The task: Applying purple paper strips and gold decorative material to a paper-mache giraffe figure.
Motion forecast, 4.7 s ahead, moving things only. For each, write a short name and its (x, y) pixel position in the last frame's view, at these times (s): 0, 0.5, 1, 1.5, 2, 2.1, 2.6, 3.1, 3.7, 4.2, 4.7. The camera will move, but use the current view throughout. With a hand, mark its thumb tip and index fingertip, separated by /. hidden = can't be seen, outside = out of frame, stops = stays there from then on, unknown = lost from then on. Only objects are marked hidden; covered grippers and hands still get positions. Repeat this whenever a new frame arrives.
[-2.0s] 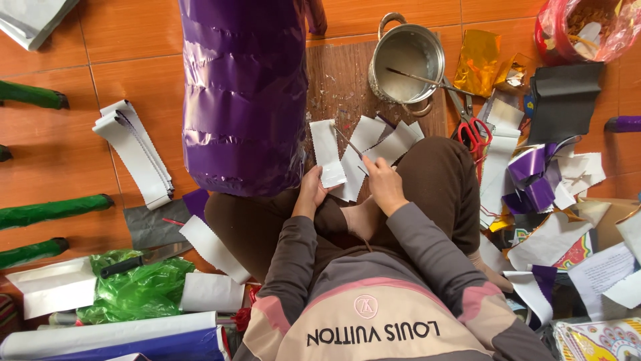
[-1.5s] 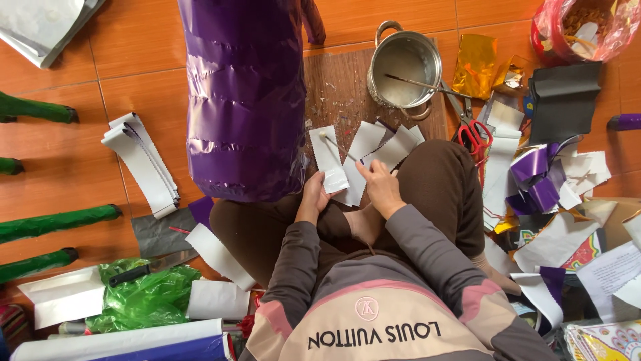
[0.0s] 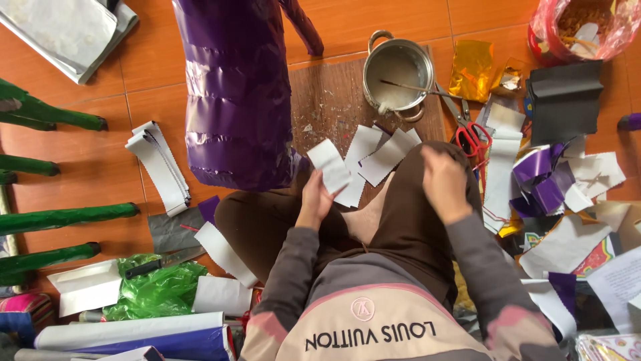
thin glue applicator stick: (401, 124) (397, 87) stops
purple paper strip with white back: (329, 165) (324, 194) (323, 181) (339, 177) (314, 145) (296, 110) outside outside outside outside outside
left hand: (320, 170)/(330, 160) (310, 194)/(322, 185) (309, 184)/(319, 174) (325, 189)/(323, 176) (267, 200)/(266, 190) (241, 178)/(237, 168) outside outside outside outside outside
right hand: (427, 163)/(421, 152) (336, 135)/(325, 125) (346, 162)/(334, 150) (355, 191)/(352, 187) (357, 137)/(347, 138) (337, 103)/(326, 102) outside outside outside outside outside

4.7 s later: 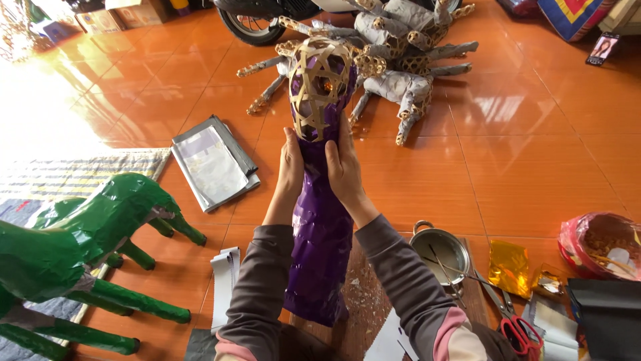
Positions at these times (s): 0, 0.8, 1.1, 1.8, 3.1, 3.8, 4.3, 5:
thin glue applicator stick: (438, 261) (438, 261) (438, 261) (438, 261) (438, 261) (423, 266) (373, 297) (360, 279)
purple paper strip with white back: (316, 153) (320, 142) (316, 149) hidden (305, 144) stops
purple paper strip with white back: hidden hidden hidden (404, 317) (369, 349) (376, 317) (373, 326) (374, 328)
left hand: (286, 128)/(313, 124) (278, 131)/(298, 117) (279, 131)/(303, 123) outside (374, 349)/(376, 335) (374, 324)/(370, 312) (372, 334)/(369, 326) (373, 341)/(373, 330)
right hand: (330, 141)/(346, 112) (352, 139)/(353, 113) (346, 142)/(346, 119) (399, 344)/(405, 331) (421, 299)/(419, 297) (431, 298)/(425, 296) (414, 349)/(410, 340) (402, 332)/(399, 324)

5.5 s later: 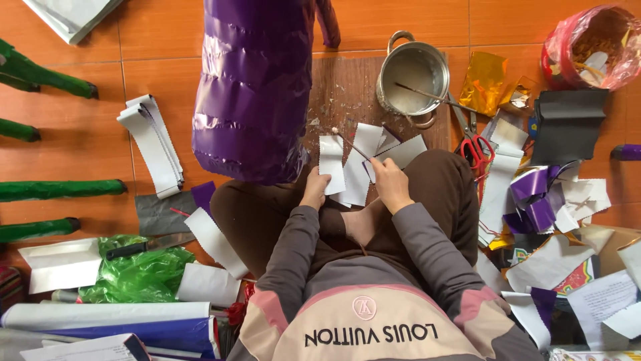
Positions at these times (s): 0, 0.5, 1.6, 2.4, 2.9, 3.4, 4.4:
thin glue applicator stick: (354, 146) (356, 162) (394, 114) (395, 183) (380, 167) (413, 105) hidden
purple paper strip with white back: (332, 163) (332, 163) (346, 142) (346, 99) (344, 103) (353, 112) (361, 164)
left hand: (331, 175)/(330, 165) (330, 174)/(329, 164) (335, 140)/(341, 132) (327, 102)/(339, 94) (326, 107)/(337, 100) (336, 112)/(346, 100) (352, 170)/(347, 139)
right hand: (377, 171)/(370, 163) (381, 178)/(374, 169) (397, 142)/(394, 132) (415, 202)/(411, 188) (408, 194)/(407, 179) (395, 148)/(392, 124) (399, 159)/(395, 158)

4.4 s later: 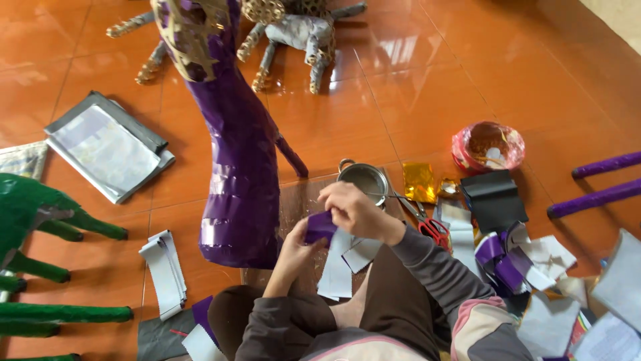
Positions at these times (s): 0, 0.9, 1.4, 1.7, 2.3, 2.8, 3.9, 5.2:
thin glue applicator stick: hidden hidden hidden hidden hidden hidden (374, 202) (362, 227)
purple paper strip with white back: (322, 226) (214, 96) (225, 100) (228, 103) (223, 80) stops
purple paper strip with white back: (338, 263) (338, 263) (338, 263) (338, 263) (338, 263) (338, 263) (338, 263) (318, 263)
left hand: (321, 239)/(315, 216) (182, 80)/(190, 77) (185, 72)/(198, 74) (205, 81)/(213, 71) (185, 84)/(195, 80) (172, 91)/(211, 84) (331, 286)/(337, 285) (316, 277)/(320, 271)
right hand: (338, 208)/(334, 207) (262, 79)/(256, 76) (260, 83)/(260, 89) (260, 85)/(246, 78) (265, 75)/(265, 62) (266, 58)/(278, 38) (362, 258)/(363, 259) (371, 245)/(363, 244)

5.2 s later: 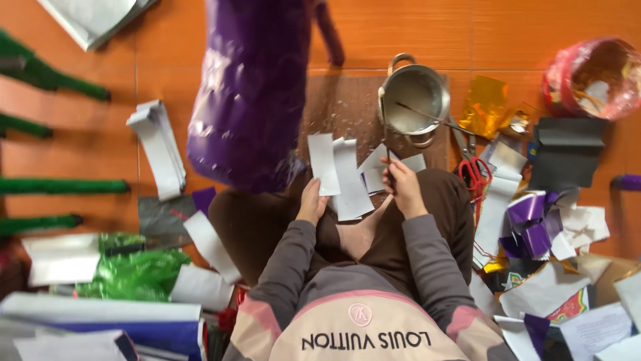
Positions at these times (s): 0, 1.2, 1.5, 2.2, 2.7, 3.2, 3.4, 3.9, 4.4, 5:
thin glue applicator stick: (386, 140) (332, 164) (337, 147) (354, 186) (384, 178) (435, 140) (435, 140) hidden hidden hidden
purple paper strip with white back: (322, 163) (322, 168) (323, 169) (324, 153) (335, 129) (340, 146) (345, 153) (336, 136) outside outside
left hand: (318, 177)/(324, 171) (321, 183)/(324, 177) (322, 184)/(325, 176) (322, 160)/(328, 151) (324, 138)/(329, 124) (324, 148)/(334, 137) (322, 144)/(338, 135) (310, 161)/(311, 146) outside outside
right hand: (390, 164)/(381, 160) (355, 179)/(350, 171) (360, 171)/(354, 163) (382, 212)/(377, 201) (407, 209)/(403, 193) (393, 173)/(374, 157) (371, 176)/(367, 170) (404, 113)/(396, 114) outside outside

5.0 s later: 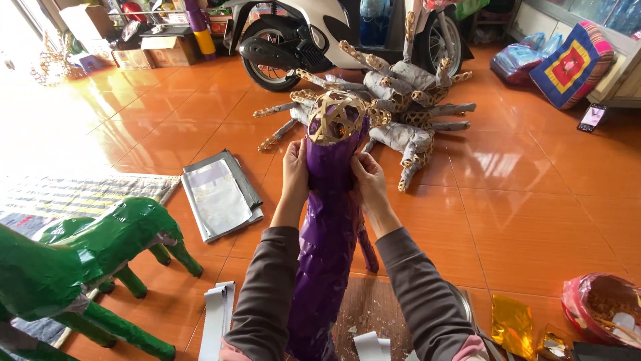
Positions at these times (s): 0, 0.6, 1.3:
left hand: (303, 140)/(310, 144) (307, 150)/(302, 152) (297, 172)/(314, 162)
right hand: (354, 157)/(353, 158) (357, 166)/(358, 159) (366, 182)/(361, 170)

